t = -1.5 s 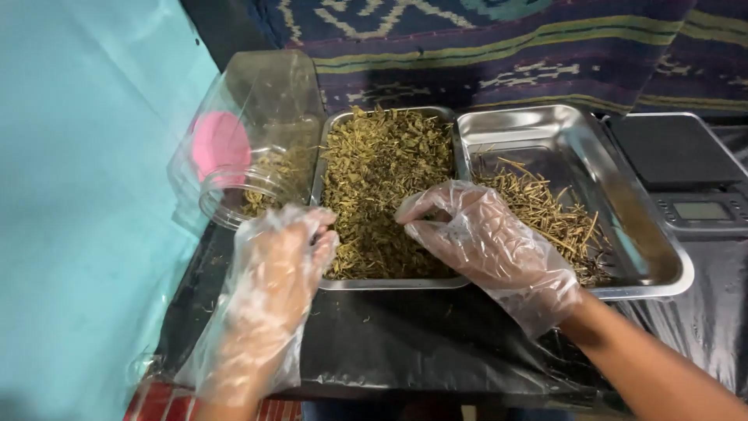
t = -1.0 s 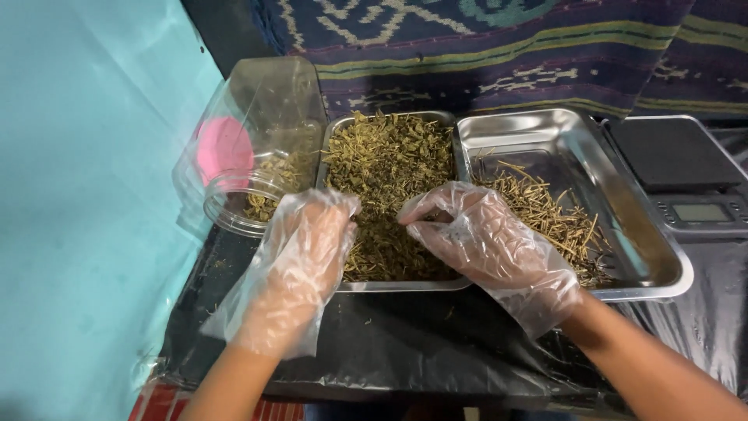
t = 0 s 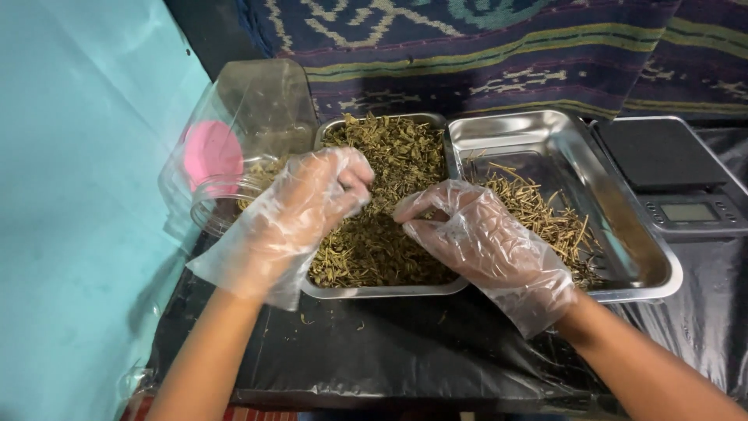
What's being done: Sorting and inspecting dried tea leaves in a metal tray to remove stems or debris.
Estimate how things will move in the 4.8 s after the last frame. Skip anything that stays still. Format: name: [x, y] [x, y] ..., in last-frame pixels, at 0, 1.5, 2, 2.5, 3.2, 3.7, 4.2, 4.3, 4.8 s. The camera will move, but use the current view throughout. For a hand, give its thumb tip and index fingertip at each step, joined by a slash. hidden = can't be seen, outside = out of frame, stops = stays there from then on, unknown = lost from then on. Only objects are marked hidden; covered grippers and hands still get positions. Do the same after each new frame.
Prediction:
left hand: [365, 188]/[367, 179] [400, 208]/[404, 202] [390, 202]/[388, 200] [376, 204]/[386, 200] [388, 214]/[385, 216] [377, 213]/[386, 203] [377, 199]/[381, 193] [377, 198]/[380, 196] [369, 198]/[384, 192]
right hand: [411, 223]/[404, 217] [439, 197]/[412, 205] [436, 200]/[424, 198] [531, 163]/[509, 156] [449, 177]/[431, 170] [430, 187]/[428, 195] [519, 145]/[486, 160] [525, 132]/[466, 143] [453, 167]/[425, 163]

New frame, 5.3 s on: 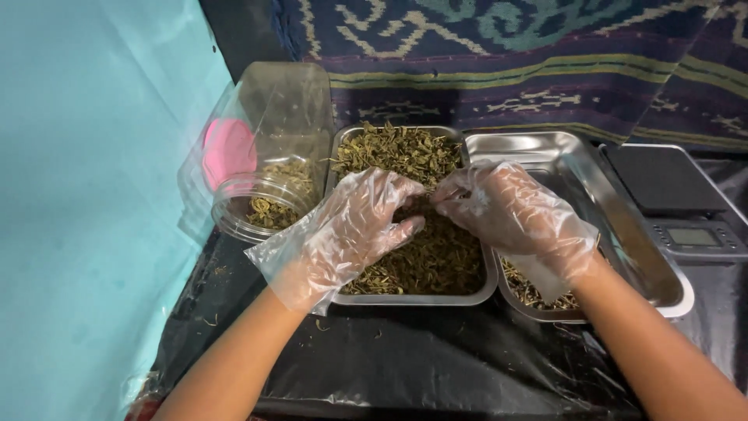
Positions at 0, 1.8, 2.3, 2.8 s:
left hand: [420, 218]/[418, 198] [304, 293]/[357, 235] [378, 195]/[394, 182] [396, 209]/[394, 211]
right hand: [437, 209]/[437, 197] [429, 220]/[413, 207] [434, 212]/[419, 204] [452, 183]/[445, 181]

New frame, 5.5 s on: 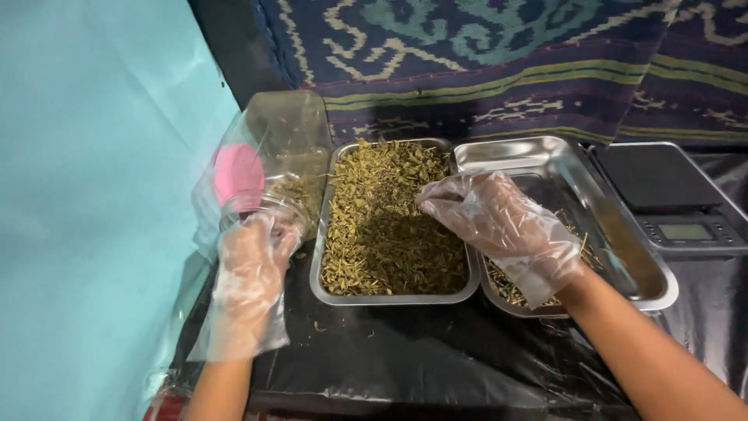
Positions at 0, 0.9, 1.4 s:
left hand: [240, 235]/[266, 220] [259, 244]/[289, 234] [334, 226]/[373, 200]
right hand: [440, 218]/[428, 196] [408, 239]/[407, 232] [408, 246]/[408, 238]

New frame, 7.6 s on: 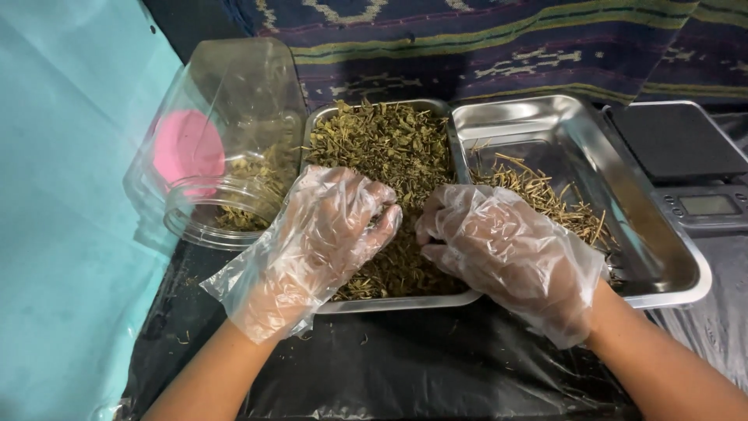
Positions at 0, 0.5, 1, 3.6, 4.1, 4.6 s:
left hand: [362, 222]/[390, 204] [339, 201]/[374, 188] [315, 170]/[363, 172] [326, 172]/[364, 182] [393, 214]/[392, 201] [412, 227]/[411, 214]
right hand: [487, 195]/[446, 195] [465, 204]/[456, 195] [428, 280]/[395, 238] [485, 208]/[453, 208] [453, 212]/[432, 209] [443, 195]/[428, 224]

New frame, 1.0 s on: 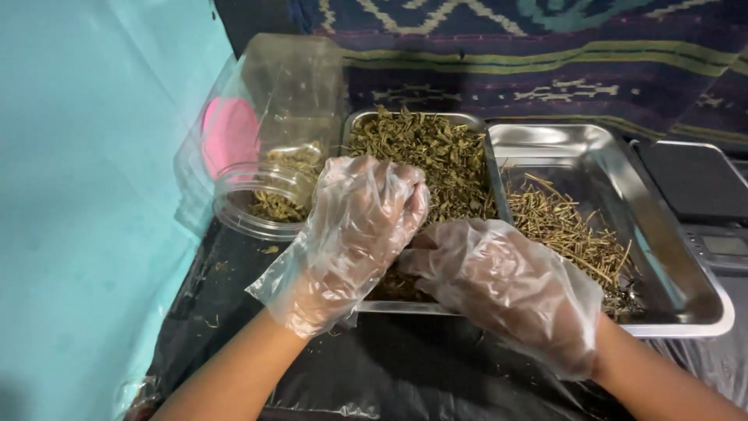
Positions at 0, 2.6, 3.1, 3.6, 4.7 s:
left hand: [360, 170]/[414, 176] [375, 173]/[419, 186] [438, 221]/[437, 208] [452, 236]/[453, 223] [250, 193]/[205, 162]
right hand: [476, 288]/[445, 244] [531, 225]/[504, 221] [487, 227]/[465, 221] [487, 208]/[462, 235] [473, 260]/[465, 245]

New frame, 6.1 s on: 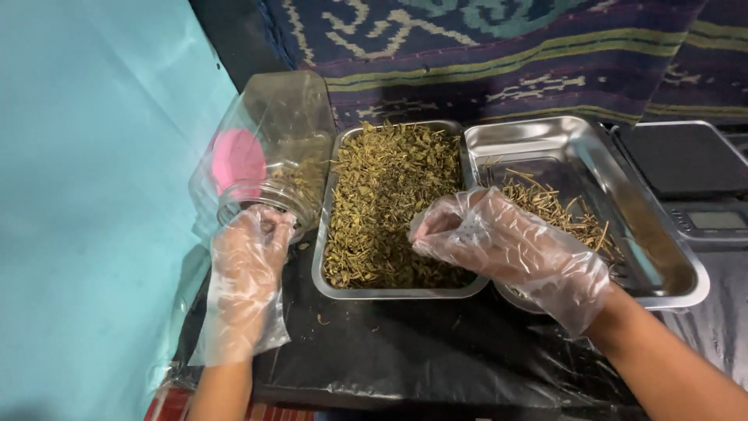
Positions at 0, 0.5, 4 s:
left hand: [242, 222]/[285, 222] [348, 218]/[365, 185] [380, 211]/[361, 218]
right hand: [435, 249]/[423, 248] [479, 203]/[449, 191] [468, 204]/[463, 192]

